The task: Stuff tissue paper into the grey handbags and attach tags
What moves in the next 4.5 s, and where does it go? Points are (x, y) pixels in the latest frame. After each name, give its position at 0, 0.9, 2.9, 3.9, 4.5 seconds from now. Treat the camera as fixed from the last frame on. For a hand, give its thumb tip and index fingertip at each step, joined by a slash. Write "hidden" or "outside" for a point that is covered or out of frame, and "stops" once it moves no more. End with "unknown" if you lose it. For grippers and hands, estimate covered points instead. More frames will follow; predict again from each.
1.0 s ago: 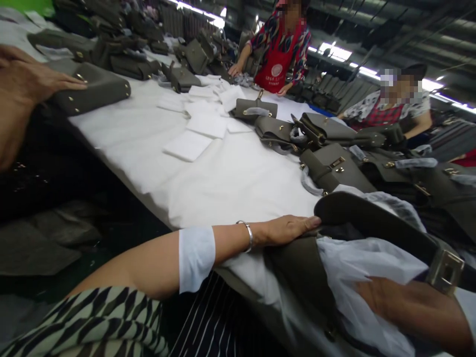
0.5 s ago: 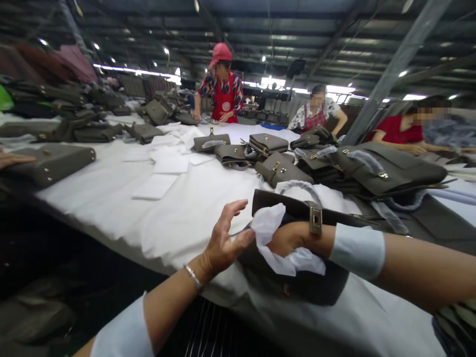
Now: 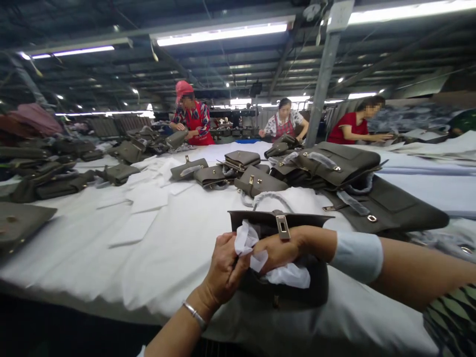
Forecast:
grey handbag with gold clasp: (281, 266) (280, 263) (283, 265) (284, 253) (287, 250)
crumpled white tissue paper: (268, 260) (283, 268) (295, 269) hidden hidden
left hand: (247, 254)/(253, 251) (250, 267)/(251, 271) (269, 249)/(271, 250) (286, 224)/(273, 230) (276, 219)/(272, 223)
right hand: (258, 270)/(260, 275) (292, 253)/(284, 251) (289, 246)/(289, 248) (297, 224)/(295, 224) (289, 242)/(281, 232)

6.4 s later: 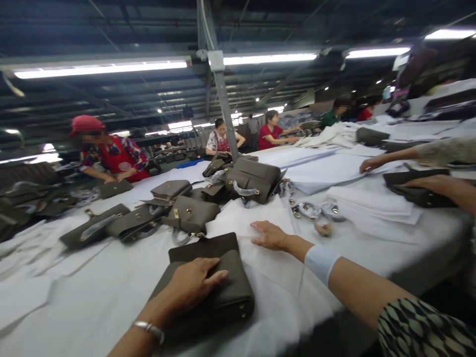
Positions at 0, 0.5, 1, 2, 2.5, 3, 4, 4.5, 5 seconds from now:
grey handbag with gold clasp: (207, 283) (215, 274) (199, 298) (199, 286) (197, 300) (201, 297) (201, 295) (202, 297) (200, 302)
coiled wrapped strap with gold clips: (309, 210) (303, 209) (305, 186) outside (197, 241) (182, 276) hidden hidden hidden
left hand: (224, 268)/(221, 262) (202, 253)/(202, 261) (201, 284)/(198, 272) (203, 299)/(196, 286) (203, 330)/(201, 266) (201, 334)/(201, 284) (203, 336)/(195, 306) (207, 337)/(194, 304) (205, 339)/(195, 289)
right hand: (256, 239)/(253, 225) (303, 212)/(308, 211) (307, 173)/(303, 181) outside (203, 229)/(204, 231) (186, 273)/(194, 269) unknown

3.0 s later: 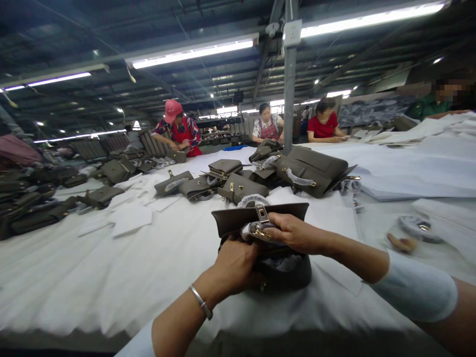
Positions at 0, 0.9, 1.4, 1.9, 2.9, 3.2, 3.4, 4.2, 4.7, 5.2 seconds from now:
grey handbag with gold clasp: (266, 254) (267, 252) (268, 253) (268, 256) (278, 247) (277, 243) (281, 245) (286, 243) (284, 236) (284, 236)
left hand: (260, 281)/(260, 246) (262, 284)/(255, 260) (265, 286)/(254, 259) (263, 286)/(257, 247) (283, 235)/(271, 231) (268, 221)/(266, 221) (276, 240)/(268, 226) (268, 235)/(269, 237) (268, 233)/(265, 237) (268, 232)/(265, 237)

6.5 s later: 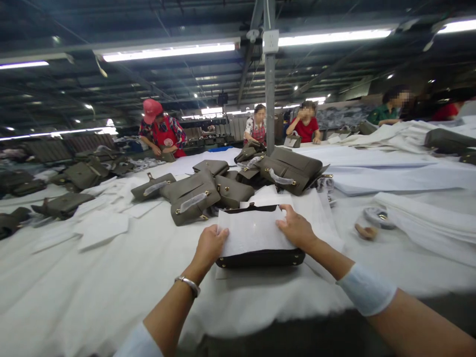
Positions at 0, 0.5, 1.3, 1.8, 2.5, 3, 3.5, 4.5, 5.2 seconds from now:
flat white protective sheet: (254, 231) (255, 233) (258, 240) (259, 239) (258, 239) (260, 240) (257, 240) (257, 241) (252, 237)
left hand: (228, 230)/(226, 237) (228, 228)/(222, 236) (238, 235)/(253, 225) (241, 241)/(255, 231) (244, 237)/(252, 230) (243, 240)/(257, 232) (242, 239)/(254, 233) (240, 238)/(249, 232) (227, 229)/(225, 214)
right hand: (280, 221)/(281, 208) (286, 221)/(283, 209) (273, 232)/(261, 225) (271, 238)/(260, 234) (269, 234)/(261, 233) (271, 235)/(261, 234) (270, 237)/(259, 234) (273, 237)/(257, 231) (266, 234)/(260, 229)

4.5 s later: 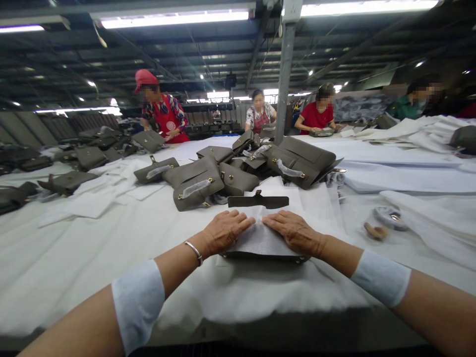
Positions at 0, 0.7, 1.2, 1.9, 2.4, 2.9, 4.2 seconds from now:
grey handbag with gold clasp: (264, 252) (264, 252) (267, 242) (269, 241) (266, 240) (265, 243) (266, 245)
flat white protective sheet: (260, 232) (255, 227) (269, 228) (276, 228) (269, 232) (266, 237) (261, 241)
left hand: (243, 228)/(252, 222) (230, 217)/(229, 203) (259, 232)/(265, 215) (271, 227)/(270, 215) (269, 229)/(267, 218) (268, 231)/(264, 217) (252, 222)/(253, 219)
right hand: (278, 229)/(261, 222) (270, 225)/(264, 220) (287, 223)/(287, 207) (296, 222)/(296, 214) (255, 199)/(250, 193) (259, 210)/(252, 210) (260, 230)/(256, 221)

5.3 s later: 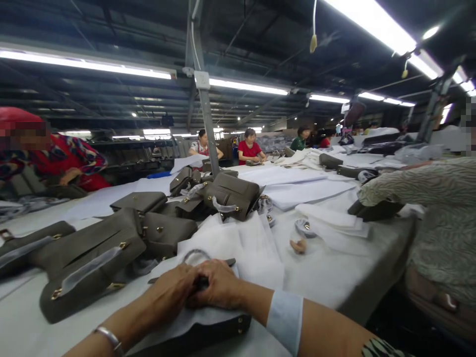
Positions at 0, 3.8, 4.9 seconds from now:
grey handbag with gold clasp: (197, 312) (163, 332) hidden
left hand: (194, 286)/(200, 288) (143, 353)/outside unknown
right hand: (187, 308)/(189, 286) (171, 309)/(177, 301) (171, 263)/(168, 260)

